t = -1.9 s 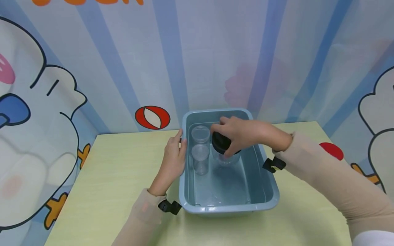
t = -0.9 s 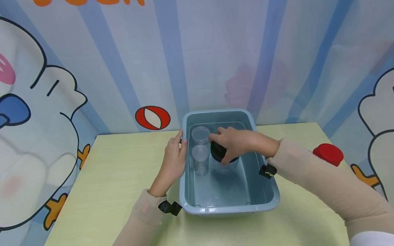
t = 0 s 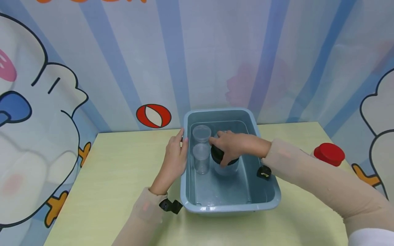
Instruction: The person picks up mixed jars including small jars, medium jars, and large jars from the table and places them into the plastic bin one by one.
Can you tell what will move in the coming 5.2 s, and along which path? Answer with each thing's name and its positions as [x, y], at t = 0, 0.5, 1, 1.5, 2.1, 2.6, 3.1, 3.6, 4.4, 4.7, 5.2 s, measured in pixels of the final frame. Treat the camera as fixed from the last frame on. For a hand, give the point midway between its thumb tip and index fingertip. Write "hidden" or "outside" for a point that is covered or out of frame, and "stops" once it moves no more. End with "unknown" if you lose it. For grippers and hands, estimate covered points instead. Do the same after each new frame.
short clear jar with black lid: [225, 159] [225, 162] [224, 164] [225, 165] stops
right hand: [212, 152] [212, 153] [211, 154] [212, 155] [212, 158] [212, 158] [212, 155] [213, 151] [218, 141] [220, 136] [228, 131]

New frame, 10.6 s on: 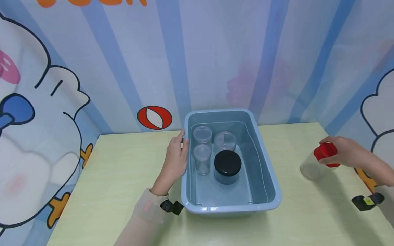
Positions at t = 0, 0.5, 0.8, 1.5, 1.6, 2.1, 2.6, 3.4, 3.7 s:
tall clear jar with red lid: [320, 162] [320, 162] [322, 162] [324, 158] [325, 158] [327, 156] [330, 152] [330, 145] [329, 142]
right hand: [312, 151] [313, 151] [314, 151] [316, 148] [316, 148] [319, 145] [321, 142] [320, 137] [319, 134]

